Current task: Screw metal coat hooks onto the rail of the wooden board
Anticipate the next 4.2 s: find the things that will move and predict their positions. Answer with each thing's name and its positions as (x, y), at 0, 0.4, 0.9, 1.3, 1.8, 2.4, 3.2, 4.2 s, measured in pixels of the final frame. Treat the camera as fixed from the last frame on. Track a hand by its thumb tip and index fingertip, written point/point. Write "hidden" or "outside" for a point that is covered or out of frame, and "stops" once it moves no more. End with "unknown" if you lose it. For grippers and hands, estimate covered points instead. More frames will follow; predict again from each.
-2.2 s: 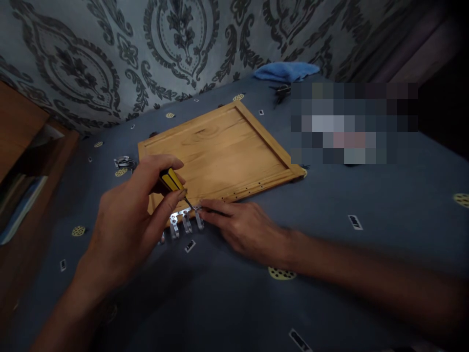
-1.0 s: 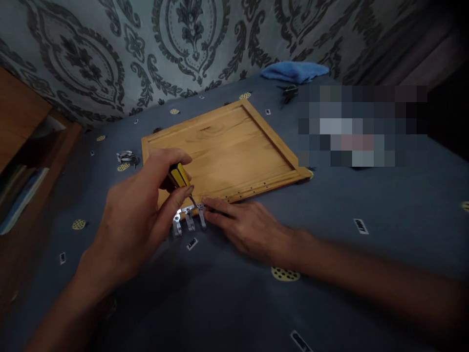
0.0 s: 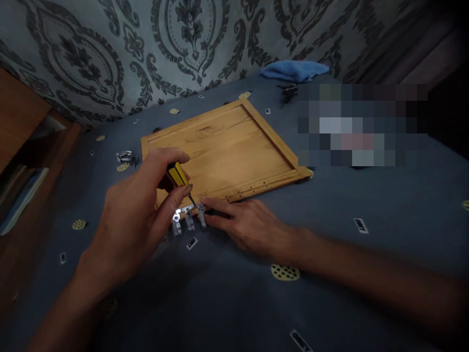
left hand: (185, 186)/(187, 161) (184, 185)/(185, 159) (181, 185)/(182, 157) (184, 186)/(184, 160) (187, 182)/(188, 162) (189, 179)/(188, 152) (187, 178)/(184, 150) (191, 176)/(189, 144)

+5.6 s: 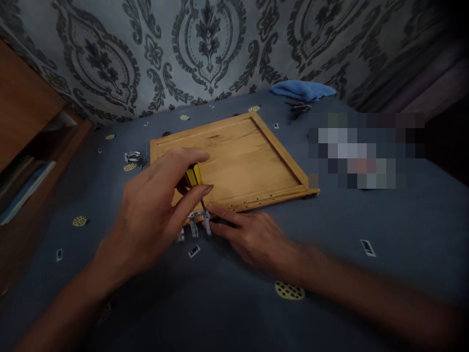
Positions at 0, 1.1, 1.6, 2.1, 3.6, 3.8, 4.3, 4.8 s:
left hand: (205, 184)/(210, 160) (202, 185)/(209, 162) (201, 184)/(207, 157) (199, 182)/(203, 155) (199, 183)/(206, 154) (195, 185)/(207, 149) (197, 187)/(201, 154) (203, 186)/(203, 162)

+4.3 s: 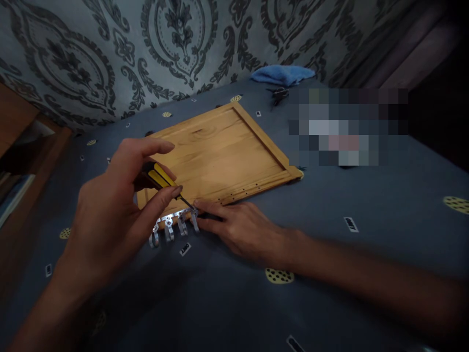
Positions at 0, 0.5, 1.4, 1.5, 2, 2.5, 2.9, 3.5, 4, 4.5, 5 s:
yellow and black screwdriver: (169, 185) (173, 183) (171, 184) (171, 185) (173, 186) (186, 192) (180, 187) (186, 192) (184, 194) (187, 195) (190, 195)
left hand: (173, 185)/(172, 150) (178, 183)/(176, 159) (181, 181)/(179, 157) (180, 180)/(179, 159) (183, 180)/(189, 158) (190, 123)/(203, 150) (185, 125)/(196, 143) (201, 121)/(207, 145) (183, 121)/(194, 143) (207, 128)/(209, 146) (208, 112)/(203, 153)

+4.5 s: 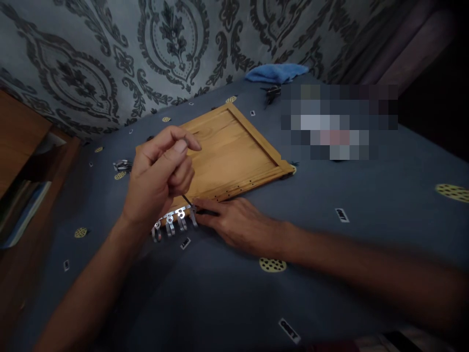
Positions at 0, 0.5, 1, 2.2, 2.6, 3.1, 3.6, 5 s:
yellow and black screwdriver: (178, 191) (180, 190) (181, 190) (165, 192) (166, 191) (180, 198) (181, 194) (126, 200)
left hand: (191, 134)/(195, 149) (188, 123)/(190, 155) (188, 133)/(194, 158) (144, 131)/(163, 154) (146, 135)/(165, 155) (190, 148)/(198, 152) (199, 143)/(201, 154) (93, 151)/(104, 154)
right hand: (219, 223)/(192, 218) (217, 224)/(191, 219) (217, 224)/(192, 218) (217, 222)/(193, 217) (218, 223)/(193, 217) (216, 222)/(192, 217) (218, 223)/(193, 218) (216, 212)/(195, 214)

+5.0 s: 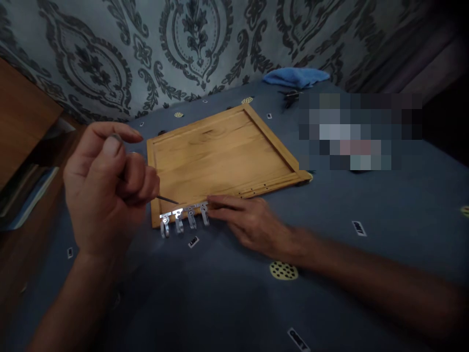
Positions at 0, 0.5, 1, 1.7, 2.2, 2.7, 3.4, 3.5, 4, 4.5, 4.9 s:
yellow and black screwdriver: (150, 194) (133, 188) (106, 180) (107, 186) (105, 187) stops
small metal screw: hidden hidden hidden hidden hidden hidden hidden hidden (149, 194) (204, 203) (204, 203)
left hand: (118, 140)/(135, 143) (99, 131)/(118, 134) (87, 123)/(90, 123) (100, 161)/(96, 160) (104, 168)/(106, 170) (132, 191)/(136, 193) (130, 198)/(131, 202) (130, 198)/(130, 202) (149, 197)/(146, 196) (201, 203)/(201, 205) (202, 205)/(202, 207)
right hand: (228, 214)/(206, 213) (233, 206)/(210, 199) (233, 205)/(210, 202) (229, 203)/(209, 206) (231, 205)/(210, 208) (231, 203)/(210, 206) (231, 204)/(212, 206) (231, 204)/(212, 206) (228, 204)/(213, 209) stops

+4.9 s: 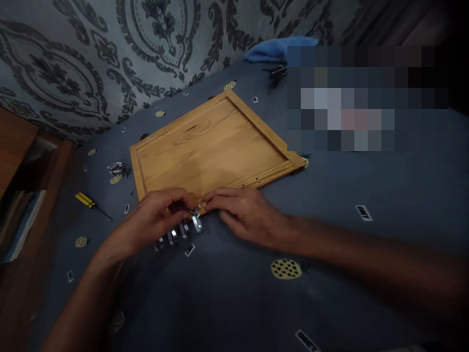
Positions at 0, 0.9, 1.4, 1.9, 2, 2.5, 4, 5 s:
left hand: (191, 212)/(192, 213) (193, 213)/(194, 215) (192, 214)/(197, 213) (191, 213)/(196, 217) (191, 213)/(195, 217) (194, 213)/(198, 216) (177, 225)/(198, 211) (176, 222)/(197, 213)
right hand: (220, 208)/(202, 214) (220, 207)/(202, 214) (220, 208)/(205, 214) (219, 208)/(205, 215) (219, 208)/(205, 216) (219, 208)/(205, 214) (218, 222)/(196, 223) (217, 224)/(196, 226)

